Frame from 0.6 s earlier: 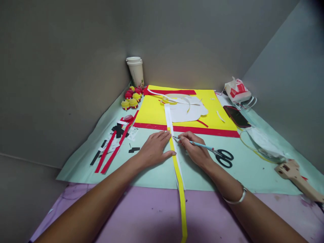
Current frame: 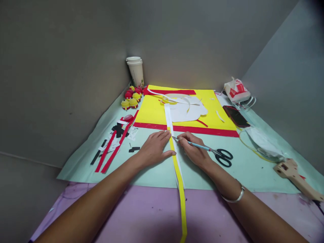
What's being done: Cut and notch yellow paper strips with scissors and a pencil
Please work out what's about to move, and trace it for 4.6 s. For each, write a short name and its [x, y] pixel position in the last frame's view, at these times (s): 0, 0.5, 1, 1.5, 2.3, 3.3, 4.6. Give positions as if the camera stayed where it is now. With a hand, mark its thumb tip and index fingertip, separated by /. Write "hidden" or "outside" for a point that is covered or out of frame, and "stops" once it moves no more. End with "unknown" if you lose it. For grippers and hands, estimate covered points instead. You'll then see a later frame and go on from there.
long yellow paper strip: [180, 184] [180, 183] [181, 184] [179, 183] [173, 176] [175, 180] [218, 105]
light blue pencil: [194, 144] [196, 152] [206, 170] [197, 181] [197, 190] [205, 159] [221, 124]
left hand: [176, 153]/[173, 134] [176, 153]/[173, 135] [175, 152]/[173, 135] [171, 151]/[171, 136] [162, 144]/[162, 134] [160, 156]/[170, 155] [208, 101]/[218, 98]
right hand: [181, 138]/[178, 141] [184, 146]/[180, 148] [190, 158]/[184, 152] [184, 173]/[176, 162] [181, 188]/[176, 172] [199, 151]/[197, 141] [223, 112]/[220, 112]

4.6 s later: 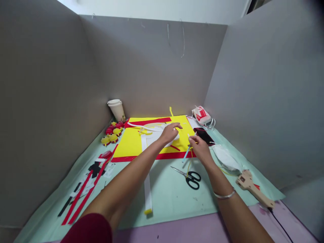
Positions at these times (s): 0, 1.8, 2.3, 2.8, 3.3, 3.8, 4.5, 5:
long yellow paper strip: [182, 135] [179, 151] stops
white paper strip with yellow tip: [146, 172] [146, 172] [143, 171] [142, 168] [149, 162] [155, 152] [130, 154] [136, 157]
light blue pencil: [187, 151] [180, 151] stops
black-handled scissors: [187, 175] hidden [161, 236] [152, 221] [159, 207] [157, 188] [159, 190] [156, 187]
left hand: [175, 132]/[182, 129] [142, 177]/[140, 181] [145, 210]/[141, 209] [150, 200]/[149, 202] [154, 195]/[157, 186] [156, 189]/[158, 183] [132, 166]/[136, 164] [151, 178]/[150, 172]

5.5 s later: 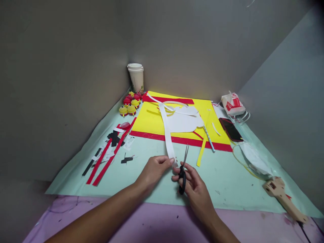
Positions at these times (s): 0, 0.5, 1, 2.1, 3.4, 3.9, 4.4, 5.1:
white paper strip with yellow tip: [168, 134] [164, 135] [158, 135] [160, 136] stops
black-handled scissors: [183, 170] [182, 173] [181, 183] stops
left hand: [175, 158]/[177, 164] [175, 155]/[173, 163] [169, 149]/[168, 158] [171, 152]/[171, 159] stops
right hand: [180, 175]/[181, 164] [180, 178]/[178, 168] [182, 195]/[178, 181] [183, 194]/[177, 179] [181, 193]/[176, 181] [183, 189]/[175, 182] [180, 192]/[175, 183] [180, 193]/[174, 182]

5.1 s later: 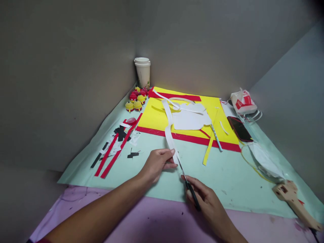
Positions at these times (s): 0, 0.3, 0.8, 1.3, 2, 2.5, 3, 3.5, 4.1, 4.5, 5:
white paper strip with yellow tip: [168, 132] [168, 132] [168, 132] [168, 132] [170, 133] [171, 134] [173, 134] stops

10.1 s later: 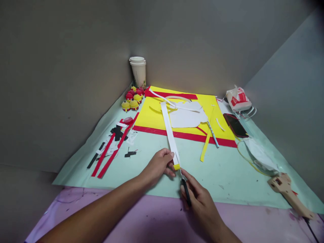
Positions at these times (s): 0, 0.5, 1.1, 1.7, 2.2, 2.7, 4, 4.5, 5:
white paper strip with yellow tip: [170, 135] [171, 136] [170, 136] [171, 138] [170, 138] [171, 140] stops

